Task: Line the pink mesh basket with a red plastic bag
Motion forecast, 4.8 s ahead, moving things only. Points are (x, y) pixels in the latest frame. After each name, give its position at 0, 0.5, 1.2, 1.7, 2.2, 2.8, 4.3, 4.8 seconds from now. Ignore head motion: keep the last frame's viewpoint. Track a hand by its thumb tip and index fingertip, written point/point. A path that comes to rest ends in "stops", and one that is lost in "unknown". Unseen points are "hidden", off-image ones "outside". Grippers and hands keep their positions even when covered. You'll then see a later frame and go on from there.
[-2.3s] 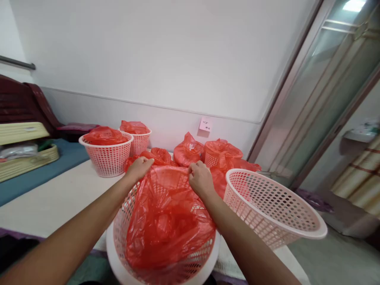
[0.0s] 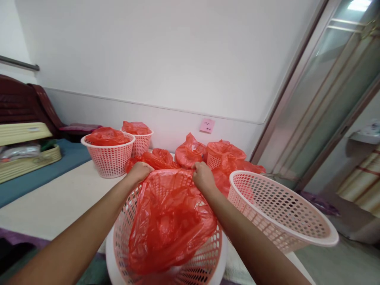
pink mesh basket: (166, 235) (166, 237) (174, 225) (174, 229) (174, 226) (172, 225) (172, 226) (171, 228)
red plastic bag: (170, 220) (170, 220) (174, 211) (174, 215) (175, 213) (173, 213) (170, 214) (168, 214)
right hand: (198, 171)/(193, 169) (181, 175)/(182, 174) (189, 173)/(190, 175) stops

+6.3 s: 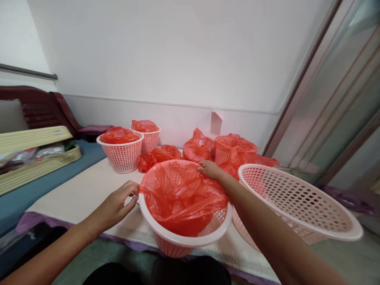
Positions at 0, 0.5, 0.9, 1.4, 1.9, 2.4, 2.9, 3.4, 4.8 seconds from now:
left hand: (137, 197)/(138, 198) (187, 221)/(190, 218) (186, 219)/(188, 209) (181, 208)/(196, 199) (192, 233)/(200, 234) (186, 231)/(196, 233) (189, 231)/(197, 231) (188, 231)/(198, 231) (143, 224)/(146, 225)
right hand: (197, 168)/(198, 169) (200, 170)/(202, 173) (199, 169)/(201, 170) (200, 170)/(202, 172) (199, 169)/(201, 171) (209, 172)/(203, 175) (234, 192)/(228, 202) (225, 209)/(222, 208) (202, 231)/(192, 221)

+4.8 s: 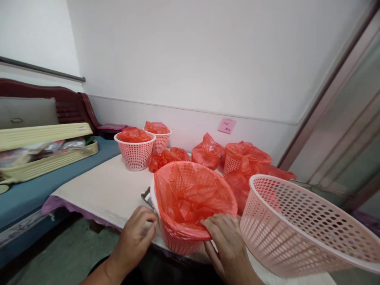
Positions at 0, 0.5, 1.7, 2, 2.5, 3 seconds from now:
left hand: (154, 218)/(157, 220) (162, 192)/(150, 195) (159, 186)/(152, 193) (153, 192)/(154, 193) (152, 200)/(157, 194) (157, 203)/(162, 199)
right hand: (211, 234)/(201, 223) (209, 237)/(199, 226) (208, 232)/(199, 221) (206, 230)/(199, 216) (209, 230)/(202, 211) (217, 242)/(211, 232)

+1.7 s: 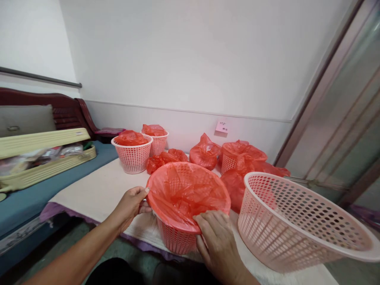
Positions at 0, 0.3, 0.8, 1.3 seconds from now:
left hand: (154, 188)/(148, 195) (149, 193)/(150, 194) (149, 201)/(153, 196) (153, 204)/(157, 199)
right hand: (202, 229)/(193, 219) (200, 228)/(193, 215) (203, 227)/(195, 209) (211, 238)/(203, 229)

